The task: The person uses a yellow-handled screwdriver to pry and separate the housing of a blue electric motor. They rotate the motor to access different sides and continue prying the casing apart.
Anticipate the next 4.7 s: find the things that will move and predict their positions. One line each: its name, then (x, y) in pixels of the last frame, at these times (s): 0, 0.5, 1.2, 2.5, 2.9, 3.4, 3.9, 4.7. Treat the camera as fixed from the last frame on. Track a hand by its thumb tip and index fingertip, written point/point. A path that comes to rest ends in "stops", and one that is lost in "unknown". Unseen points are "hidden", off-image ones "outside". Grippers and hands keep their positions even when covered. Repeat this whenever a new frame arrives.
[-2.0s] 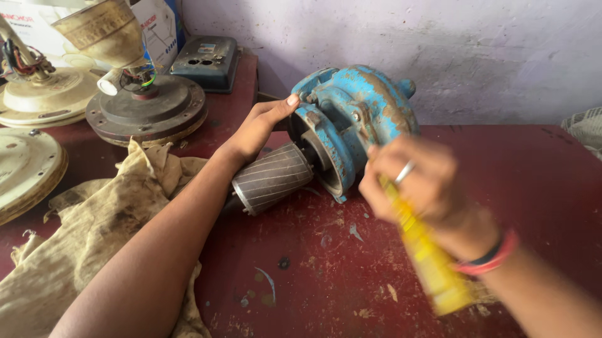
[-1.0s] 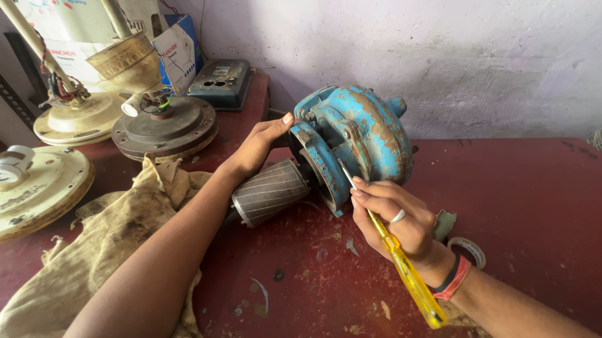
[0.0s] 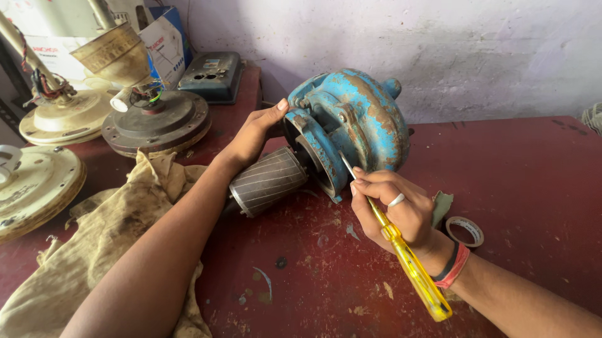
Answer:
yellow-handled screwdriver: (392, 235) (409, 214) (409, 216) (406, 230) (400, 230) (393, 227) (401, 230) (398, 229)
right hand: (353, 182)/(359, 182) (363, 178)/(364, 172) (363, 180)/(363, 171) (365, 181)/(372, 180) (358, 181)/(365, 179) (357, 180)/(364, 180) (361, 179)/(368, 178) (360, 173)/(368, 173)

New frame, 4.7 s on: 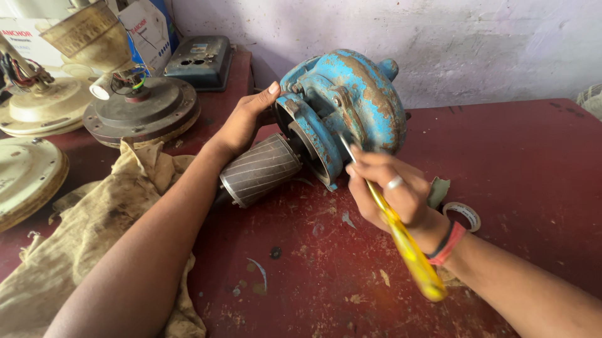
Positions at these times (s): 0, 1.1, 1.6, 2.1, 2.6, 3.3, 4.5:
yellow-handled screwdriver: (391, 218) (389, 217) (378, 203) (383, 207) (393, 201) (404, 207) (378, 215)
right hand: (352, 161)/(360, 161) (358, 166)/(354, 159) (360, 159)/(354, 152) (357, 156)/(351, 150) (354, 149)/(358, 149) (363, 155)/(366, 155) (347, 159)/(356, 161)

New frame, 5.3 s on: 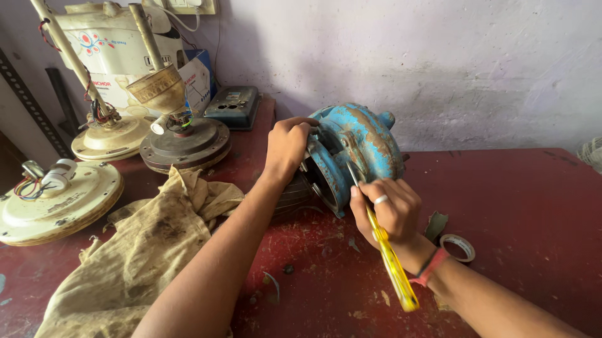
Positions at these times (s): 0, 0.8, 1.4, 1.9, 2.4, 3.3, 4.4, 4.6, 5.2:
yellow-handled screwdriver: (381, 236) (386, 228) (387, 235) (400, 223) (396, 226) (408, 214) (375, 240) (376, 240) (371, 229)
left hand: (304, 127)/(314, 123) (310, 127)/(317, 122) (309, 127)/(317, 123) (308, 127)/(317, 122) (308, 127)/(317, 122) (307, 127)/(316, 123) (307, 123)/(315, 116) (353, 130)/(362, 127) outside/(419, 312)
right hand: (354, 185)/(361, 189) (355, 186)/(363, 194) (356, 189)/(362, 193) (360, 187)/(365, 190) (358, 186)/(361, 190) (364, 180)/(364, 193) (349, 193)/(354, 192) (352, 202)/(357, 198) (352, 198)/(359, 196)

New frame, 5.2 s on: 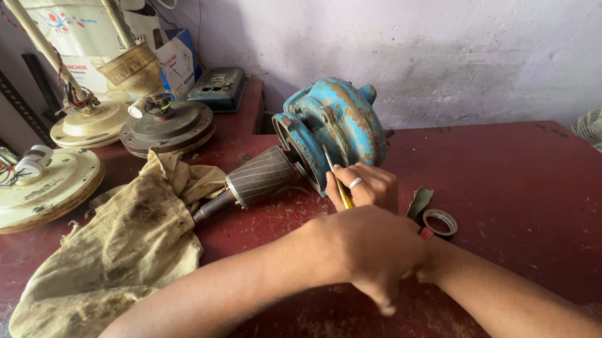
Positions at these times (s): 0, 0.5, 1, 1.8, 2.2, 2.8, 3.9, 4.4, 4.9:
yellow-handled screwdriver: (349, 205) (356, 213) (357, 219) (410, 212) (320, 60) (296, 66) (284, 51) (274, 42) (289, 61)
left hand: (393, 317)/(397, 285) (376, 292)/(361, 285) (377, 302)/(366, 291) (422, 258)/(409, 244) (341, 88)/(337, 76) (317, 102)/(313, 96) (310, 95)/(297, 77) (312, 94)/(298, 75) (313, 106)/(302, 84)
right hand: (330, 174)/(337, 172) (329, 168)/(336, 169) (330, 170)/(337, 173) (332, 170)/(339, 159) (326, 173)/(330, 145) (327, 177)/(325, 152) stops

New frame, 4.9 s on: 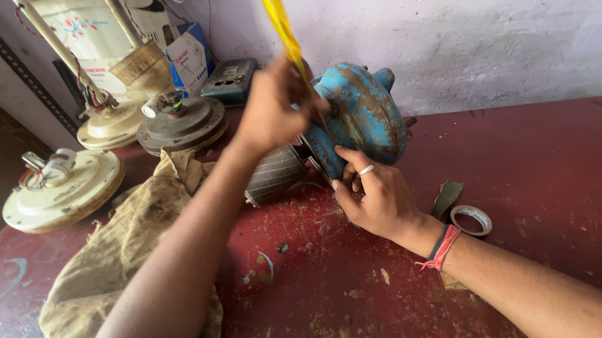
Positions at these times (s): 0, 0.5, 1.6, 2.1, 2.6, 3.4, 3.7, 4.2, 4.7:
yellow-handled screwdriver: (293, 52) (284, 55) (291, 58) (292, 57) (281, 50) (399, 181) (384, 208) (365, 203) (343, 196)
blue electric motor with exposed rotor: (332, 132) (333, 133) (333, 133) (335, 134) (333, 132) (347, 127) (347, 127) (329, 133) (318, 134)
left hand: (322, 100)/(308, 77) (319, 96)/(304, 77) (320, 100)/(308, 80) (325, 101)/(310, 81) (316, 97)/(304, 78) (347, 169)/(357, 162) (312, 93)/(316, 82) (293, 99)/(305, 96) (286, 98)/(298, 100)
right hand: (336, 183)/(337, 151) (337, 183)/(338, 151) (336, 183)/(338, 149) (337, 184)/(340, 151) (338, 183)/(340, 149) (369, 172)/(364, 160) (353, 188)/(352, 181) (342, 176)/(347, 172) (326, 176)/(331, 171)

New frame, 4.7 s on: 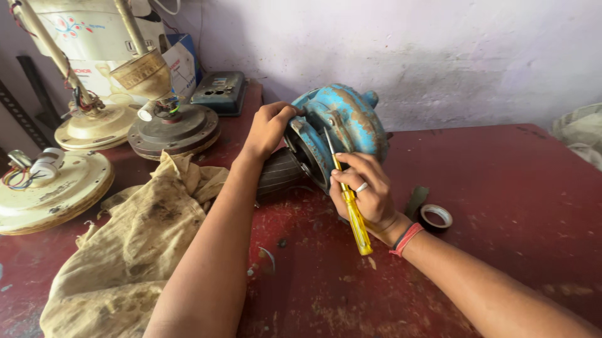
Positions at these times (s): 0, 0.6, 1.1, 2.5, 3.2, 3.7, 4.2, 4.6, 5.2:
yellow-handled screwdriver: (349, 195) (366, 217) (367, 223) (370, 219) (366, 214) (369, 212) (365, 224) (367, 221) (372, 217)
right hand: (333, 178)/(339, 174) (344, 190)/(344, 182) (349, 195)/(351, 191) (349, 192)/(353, 189) (345, 187)/(350, 184) (345, 184)/(351, 187) (345, 187)/(349, 186) (346, 188)/(353, 191) (348, 183)/(354, 180)

